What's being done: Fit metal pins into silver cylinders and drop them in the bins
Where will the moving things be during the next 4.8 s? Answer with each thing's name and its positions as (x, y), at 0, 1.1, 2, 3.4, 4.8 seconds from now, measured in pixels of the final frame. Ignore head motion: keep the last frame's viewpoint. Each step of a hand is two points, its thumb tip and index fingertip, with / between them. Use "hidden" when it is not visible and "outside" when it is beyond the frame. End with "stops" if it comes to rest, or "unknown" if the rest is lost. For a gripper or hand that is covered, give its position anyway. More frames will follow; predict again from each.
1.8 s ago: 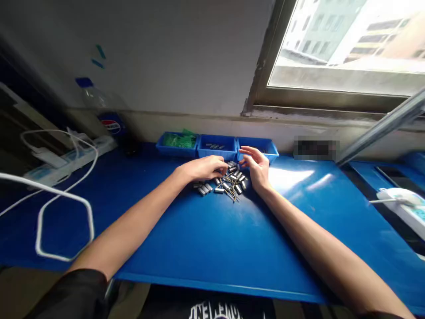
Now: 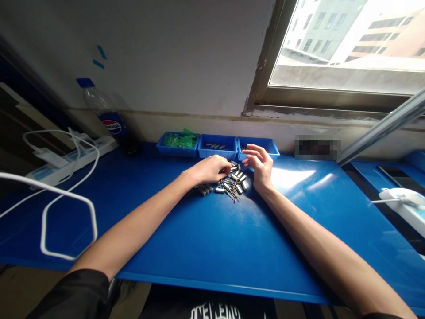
thin metal pin: (228, 173) (230, 161) (242, 146) hidden hidden
thin metal pin: hidden hidden (222, 173) (231, 156) hidden
left hand: (225, 175)/(228, 177) (229, 161)/(224, 153) (220, 173)/(223, 174) (227, 161)/(227, 157) (228, 164)/(229, 156)
right hand: (249, 156)/(247, 147) (238, 158)/(235, 159) (245, 154)/(245, 148) (237, 157)/(235, 153) (234, 161)/(232, 159)

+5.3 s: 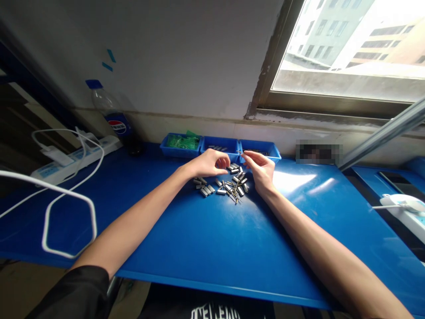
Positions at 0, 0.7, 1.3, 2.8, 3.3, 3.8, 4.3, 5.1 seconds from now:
thin metal pin: hidden (227, 180) (237, 159) hidden hidden hidden hidden hidden
thin metal pin: hidden hidden (217, 180) (219, 179) (227, 167) (225, 165) (225, 164) hidden
left hand: (229, 174)/(230, 169) (222, 181)/(231, 177) (230, 162)/(231, 155) (220, 179)/(227, 172) (226, 169)/(228, 167) (228, 162)/(230, 159) (227, 162)/(229, 160) (227, 182)/(230, 181)
right hand: (244, 156)/(244, 153) (246, 156)/(247, 152) (238, 161)/(238, 159) (246, 155)/(247, 152) (241, 160)/(241, 157) (226, 173)/(231, 167) (228, 174)/(220, 170) (249, 155)/(246, 152)

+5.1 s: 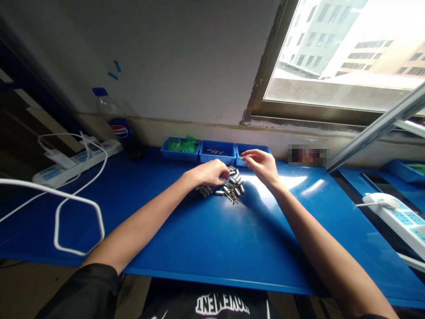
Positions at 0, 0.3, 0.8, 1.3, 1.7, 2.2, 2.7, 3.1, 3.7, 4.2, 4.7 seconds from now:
thin metal pin: hidden (225, 181) (225, 173) (234, 169) (237, 172) hidden hidden hidden hidden hidden hidden
thin metal pin: hidden hidden hidden hidden (223, 181) (223, 180) (232, 171) (243, 157) hidden hidden hidden
left hand: (225, 184)/(227, 183) (222, 182)/(222, 184) (224, 177)/(223, 176) (232, 173)/(231, 172) (227, 175)/(225, 175) (219, 179)/(219, 180) (231, 174)/(231, 171) (227, 175)/(226, 171) (219, 182)/(222, 180) stops
right hand: (244, 158)/(242, 156) (246, 168)/(243, 165) (242, 173)/(240, 169) (237, 173)/(235, 171) (238, 173)/(237, 170) (241, 172)/(240, 170) (237, 173)/(234, 169) (245, 159)/(243, 157) (251, 160)/(249, 157) (249, 161)/(245, 161) (248, 161)/(244, 161)

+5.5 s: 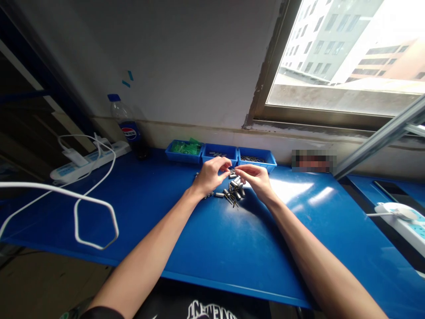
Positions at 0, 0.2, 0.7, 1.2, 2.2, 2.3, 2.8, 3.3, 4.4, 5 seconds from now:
thin metal pin: (232, 170) (236, 167) (245, 160) hidden hidden hidden hidden hidden hidden hidden
thin metal pin: hidden hidden hidden (223, 180) (230, 171) (230, 171) (248, 160) hidden hidden hidden
thin metal pin: hidden hidden hidden hidden hidden hidden hidden (220, 188) (222, 174) (230, 171)
left hand: (230, 173)/(231, 168) (230, 170)/(231, 166) (223, 185)/(233, 191) (221, 180)/(224, 183) (227, 173)/(232, 166) (228, 173)/(232, 167) (225, 187)/(228, 180) (217, 190)/(227, 185) (220, 174)/(230, 165) (228, 174)/(235, 169)
right hand: (237, 171)/(235, 170) (240, 167)/(239, 166) (249, 163)/(248, 159) (248, 164)/(247, 161) (236, 172)/(234, 171) (234, 173)/(232, 172) (247, 164)/(250, 154) (247, 165)/(246, 159) (242, 167)/(240, 165) (234, 174)/(232, 175)

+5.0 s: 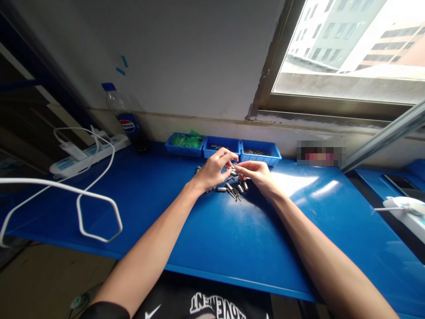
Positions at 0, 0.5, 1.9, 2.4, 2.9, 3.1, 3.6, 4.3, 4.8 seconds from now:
thin metal pin: (233, 165) (249, 154) hidden hidden hidden hidden hidden hidden hidden
thin metal pin: hidden hidden (232, 167) (252, 152) hidden hidden hidden hidden hidden
thin metal pin: hidden hidden hidden hidden hidden (227, 177) (229, 167) (233, 166) hidden
left hand: (231, 168)/(238, 162) (230, 177)/(234, 174) (228, 169)/(237, 160) (222, 177)/(226, 173) (222, 177)/(230, 176) (223, 176)/(229, 177) (227, 169)/(236, 161) (229, 168)/(231, 166) (230, 178)/(234, 178)
right hand: (237, 168)/(235, 169) (252, 155)/(254, 146) (234, 170)/(232, 167) (253, 157)/(255, 146) (252, 157)/(250, 152) (252, 156)/(250, 152) (245, 160)/(242, 157) (237, 166)/(235, 165) (251, 158)/(251, 148)

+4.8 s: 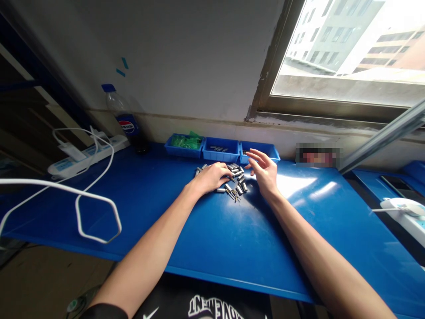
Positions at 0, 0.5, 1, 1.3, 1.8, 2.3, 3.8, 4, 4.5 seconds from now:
thin metal pin: (230, 178) (229, 168) (231, 166) (232, 166) (244, 152) hidden hidden hidden hidden
thin metal pin: hidden hidden hidden hidden hidden (234, 187) (229, 180) (230, 178) (232, 171)
left hand: (229, 180)/(233, 179) (228, 169)/(229, 170) (227, 168)/(228, 167) (227, 169)/(227, 167) (231, 169)/(232, 168) (234, 191)/(236, 189) (226, 178)/(229, 173) (229, 180)/(234, 180) (230, 173)/(232, 172)
right hand: (249, 159)/(249, 150) (249, 159)/(247, 154) (237, 167)/(235, 165) (236, 168)/(234, 166) (247, 159)/(246, 152) (246, 162)/(247, 158) (237, 186)/(233, 184) (235, 183)/(236, 181) (236, 172)/(234, 169)

